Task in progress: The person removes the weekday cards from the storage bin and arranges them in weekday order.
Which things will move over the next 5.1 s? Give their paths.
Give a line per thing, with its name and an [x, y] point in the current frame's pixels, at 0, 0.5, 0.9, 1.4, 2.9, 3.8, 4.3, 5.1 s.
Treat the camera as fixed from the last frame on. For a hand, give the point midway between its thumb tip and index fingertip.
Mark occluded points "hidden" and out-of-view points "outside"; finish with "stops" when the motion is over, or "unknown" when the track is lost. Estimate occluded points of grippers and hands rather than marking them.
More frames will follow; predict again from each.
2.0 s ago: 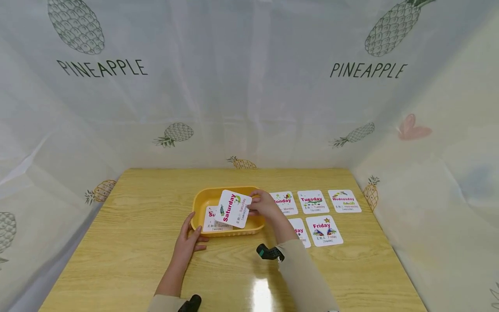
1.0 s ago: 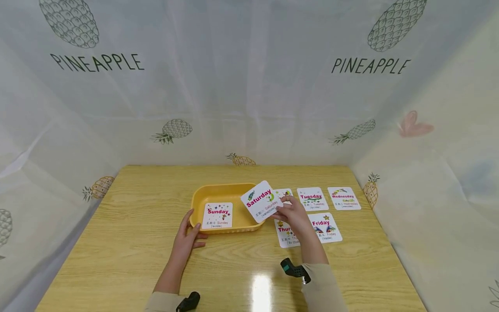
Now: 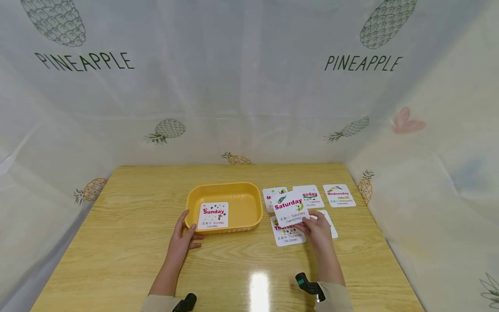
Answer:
Saturday flashcard: [291, 208] [308, 211] [322, 218] [341, 222] [352, 222] stops
right hand: [308, 218] [327, 221] [343, 228] [358, 231] [369, 232] [367, 232] [367, 232] [316, 215]

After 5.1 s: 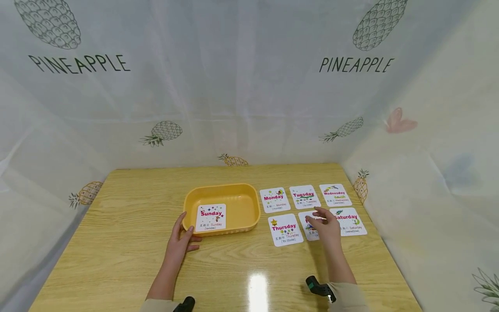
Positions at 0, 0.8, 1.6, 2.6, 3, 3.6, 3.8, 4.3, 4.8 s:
right hand: [313, 214] [260, 214] [231, 208] [219, 213] [222, 214] [222, 214] [222, 214] [219, 214] [221, 207]

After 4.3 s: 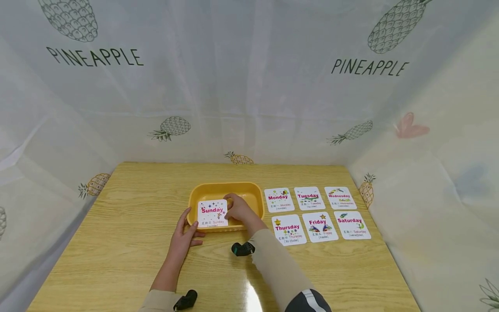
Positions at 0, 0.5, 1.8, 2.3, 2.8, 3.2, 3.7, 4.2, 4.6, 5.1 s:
Sunday flashcard: [213, 213] [216, 210] [265, 223] [283, 238] [296, 251] [300, 257] [301, 263] stops
right hand: [224, 211] [226, 204] [278, 216] [296, 232] [309, 245] [313, 250] [312, 257] [310, 260] stops

